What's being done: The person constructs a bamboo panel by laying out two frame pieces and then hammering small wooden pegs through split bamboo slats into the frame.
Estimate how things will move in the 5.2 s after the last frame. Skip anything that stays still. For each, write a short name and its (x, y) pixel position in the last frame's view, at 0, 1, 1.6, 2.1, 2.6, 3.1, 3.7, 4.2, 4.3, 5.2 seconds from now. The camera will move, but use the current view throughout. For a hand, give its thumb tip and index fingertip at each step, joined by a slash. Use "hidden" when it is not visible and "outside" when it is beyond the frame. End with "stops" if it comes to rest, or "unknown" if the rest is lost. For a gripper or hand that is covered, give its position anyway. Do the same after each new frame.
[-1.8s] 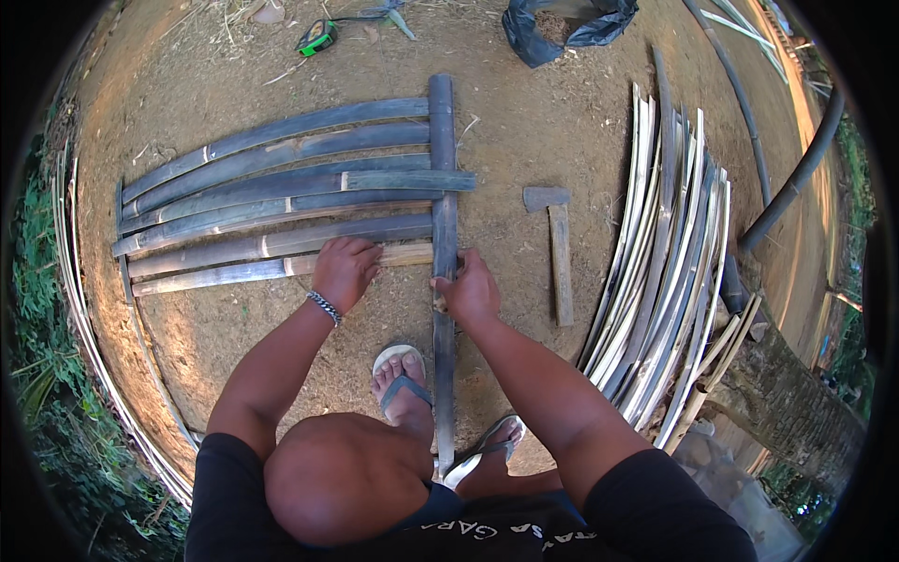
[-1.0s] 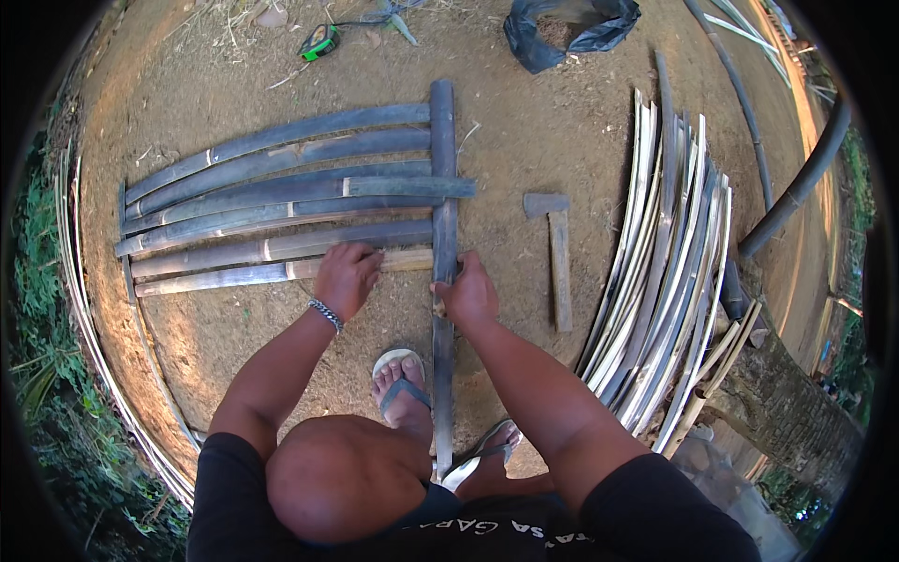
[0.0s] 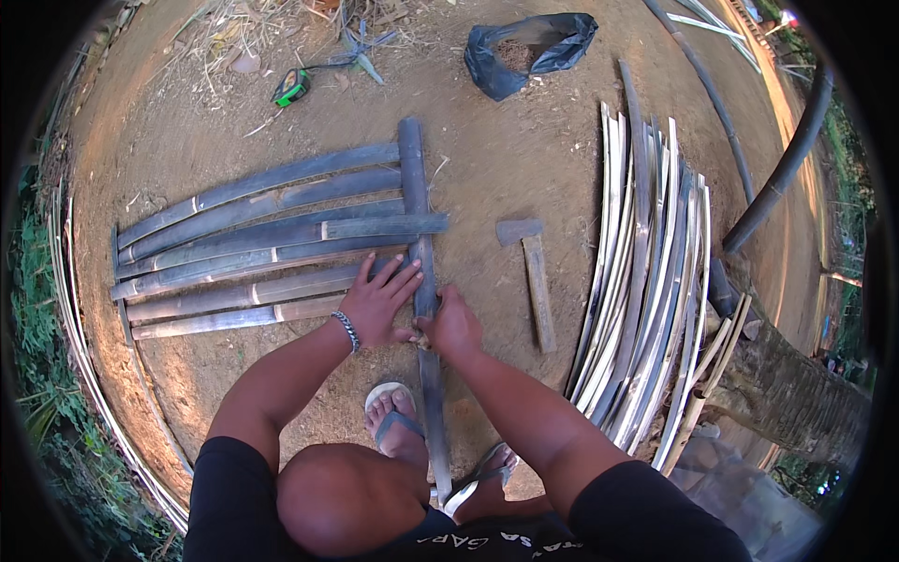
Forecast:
black plastic bag of pegs: (525, 52) (535, 48) (477, 142) (463, 154) (463, 154) (472, 156) stops
small peg: hidden hidden hidden hidden hidden hidden hidden (496, 154) (491, 156) (479, 337)
left hand: (412, 337)/(417, 275) (407, 325)/(422, 277) (400, 321)/(412, 274) (402, 319)/(417, 272) (404, 322)/(420, 275) (407, 322)/(422, 276) (424, 318)/(421, 271) stops
right hand: (420, 323)/(443, 296) (456, 113)/(479, 75) (423, 278)/(433, 227) (472, 201)/(473, 184) (468, 165)/(468, 158) (479, 153)/(481, 150) (482, 146)/(484, 136) (491, 154)/(493, 146) (488, 153)/(489, 148) (480, 341)/(479, 335)

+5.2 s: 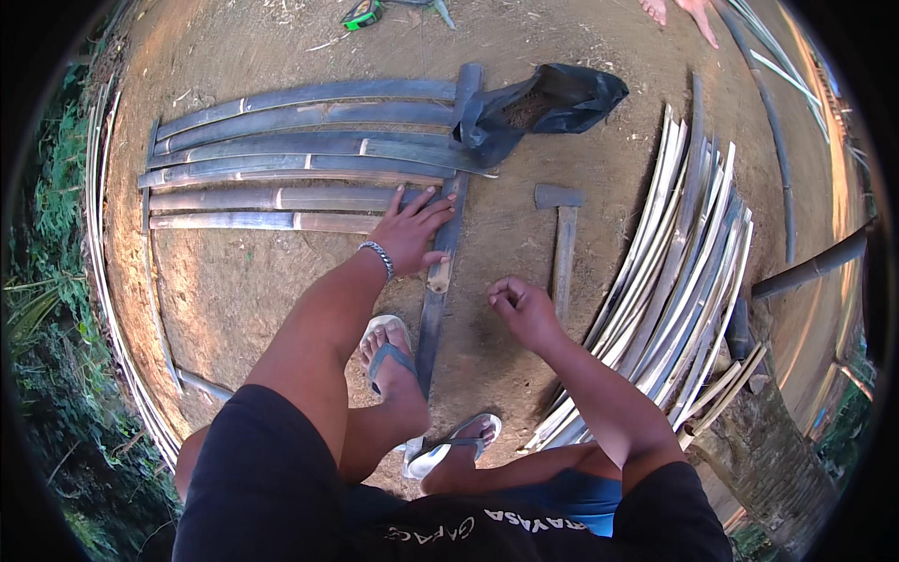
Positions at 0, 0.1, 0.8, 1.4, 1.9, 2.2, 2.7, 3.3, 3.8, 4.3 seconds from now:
wooden-handled hatchet: (565, 242) (565, 242) (565, 242) (565, 242) (565, 242) (565, 242) (565, 242) (570, 235) (501, 264) (489, 271)
small peg: (493, 295) (496, 303) (453, 228) stops
left hand: (443, 259)/(451, 213) (442, 258)/(450, 211) (449, 246)/(451, 212) (451, 237)/(448, 230) (452, 235)/(451, 233) (451, 234)/(450, 236) (454, 235)/(452, 234) (457, 236)/(452, 237) (455, 236)/(450, 238) (449, 238)/(447, 237)
right hand: (493, 299)/(494, 294) (493, 305)/(494, 300) (456, 233)/(456, 228) (458, 234)/(457, 227) (459, 234)/(458, 225) (459, 233)/(460, 225) (461, 235)/(461, 226) (557, 282)/(585, 256) (514, 313)/(522, 288) (501, 314)/(504, 281)

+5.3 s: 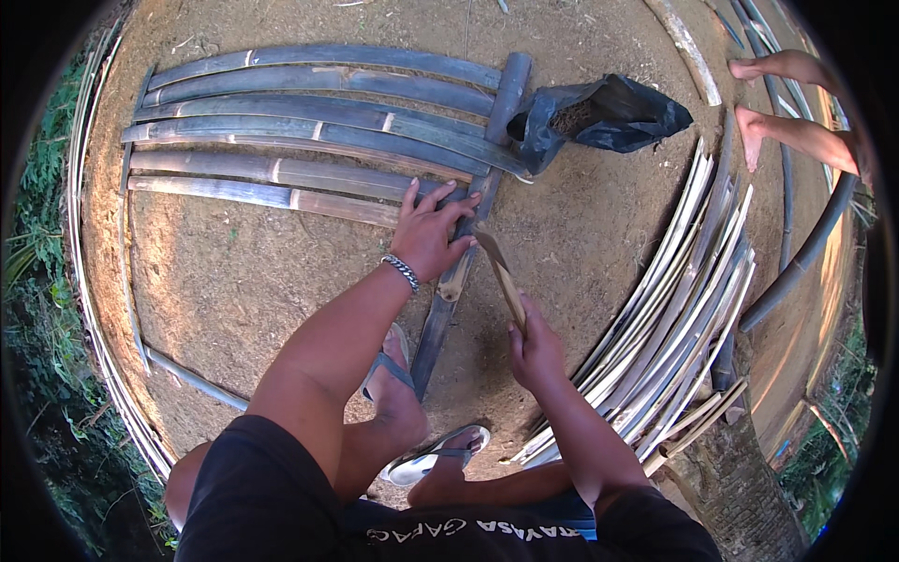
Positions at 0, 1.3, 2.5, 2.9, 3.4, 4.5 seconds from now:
wooden-handled hatchet: (506, 281) (500, 282) (510, 271) (528, 286) (503, 267) (505, 272)
left hand: (470, 240)/(469, 214) (465, 256)/(469, 206) (471, 257)/(480, 196) stops

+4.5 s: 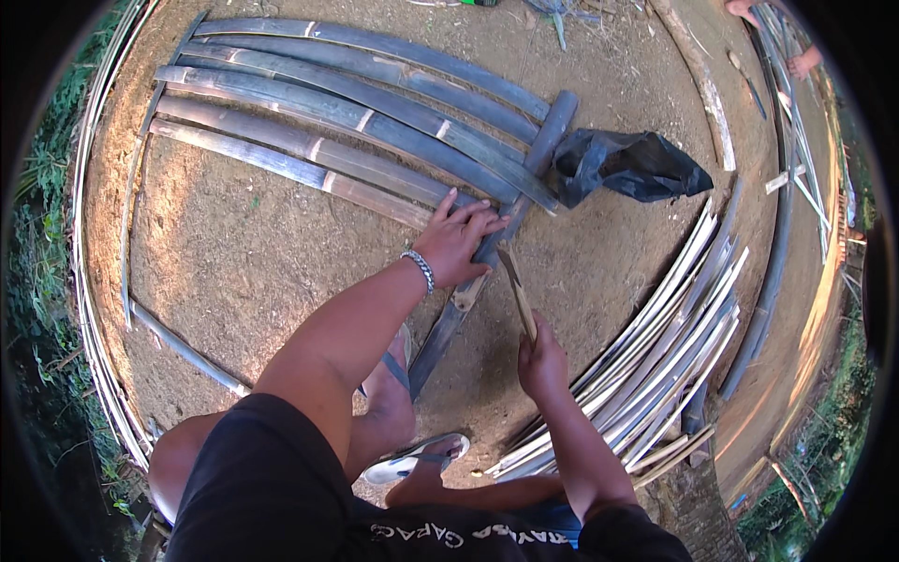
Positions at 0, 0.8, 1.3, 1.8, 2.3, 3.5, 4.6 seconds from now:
wooden-handled hatchet: (518, 292) (530, 296) (551, 329) (512, 293) (539, 310) (566, 310) (568, 309)
blue-green bamboo slat: (377, 100) (377, 100) (377, 100) (377, 100) (377, 100) (381, 103) (257, 215)
left hand: (485, 269)/(508, 215) (483, 273)/(506, 219) (485, 272)/(507, 218) (484, 272)/(507, 216) (483, 272)/(505, 217) (466, 182)/(480, 145) (356, 284)/(377, 266)
right hand: (522, 339)/(532, 311) (525, 337)/(531, 314) (522, 340)/(528, 318) (520, 338)/(524, 320) (523, 340)/(530, 324) (555, 345)/(574, 332) (537, 349)/(570, 322)

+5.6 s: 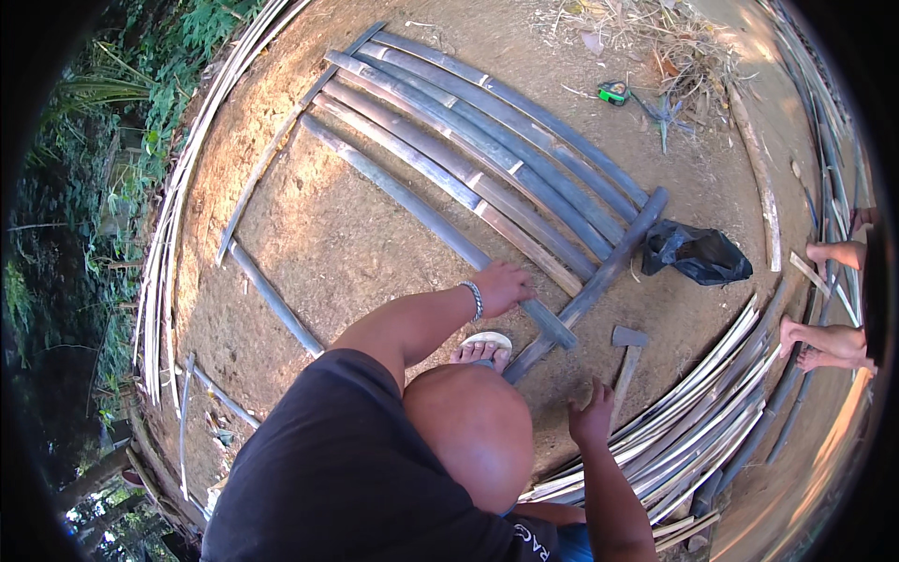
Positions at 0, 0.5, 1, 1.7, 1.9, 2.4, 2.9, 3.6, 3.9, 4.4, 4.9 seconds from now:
blue-green bamboo slat: (428, 218) (438, 217) (440, 212) (441, 212) (443, 211) (447, 214) (452, 215) stops
left hand: (513, 309)/(531, 298) (498, 286)/(516, 276) (494, 277)/(513, 264) (495, 276)/(513, 267) (499, 276)/(514, 267) (502, 283)/(518, 272) stops
right hand: (571, 404)/(597, 377) (544, 365)/(575, 347) (527, 343)/(564, 334) (525, 345)/(563, 335) (524, 345)/(563, 335) (524, 346)/(561, 335) (525, 345)/(568, 329) stops

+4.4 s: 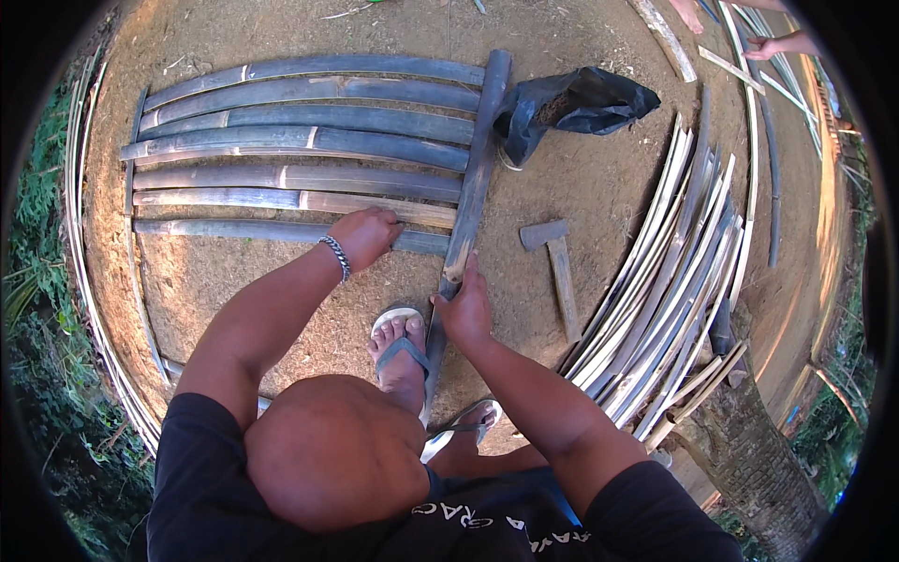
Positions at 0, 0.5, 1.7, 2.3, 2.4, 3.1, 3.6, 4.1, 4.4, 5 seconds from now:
black plastic bag of pegs: (573, 105) (573, 105) (573, 105) (573, 105) (573, 105) (573, 105) (554, 95) (524, 89) (531, 86) (535, 82)
thick dark bamboo frame pole: (479, 167) (479, 168) (481, 167) (481, 166) (480, 164) (497, 194) stops
left hand: (384, 251)/(396, 231) (385, 250)/(396, 230) (398, 255)/(421, 216) (396, 257)/(420, 218) (396, 257)/(419, 218) (446, 257)/(468, 229) (544, 118)/(534, 114) (537, 98)/(522, 91) (543, 98)/(524, 91) (554, 92)/(539, 84)
right hand: (437, 299)/(479, 252) (438, 299)/(480, 251) (450, 278)/(487, 220) (461, 265)/(480, 194) (460, 267)/(480, 195) (538, 273)/(568, 243) (543, 291)/(561, 266) stops

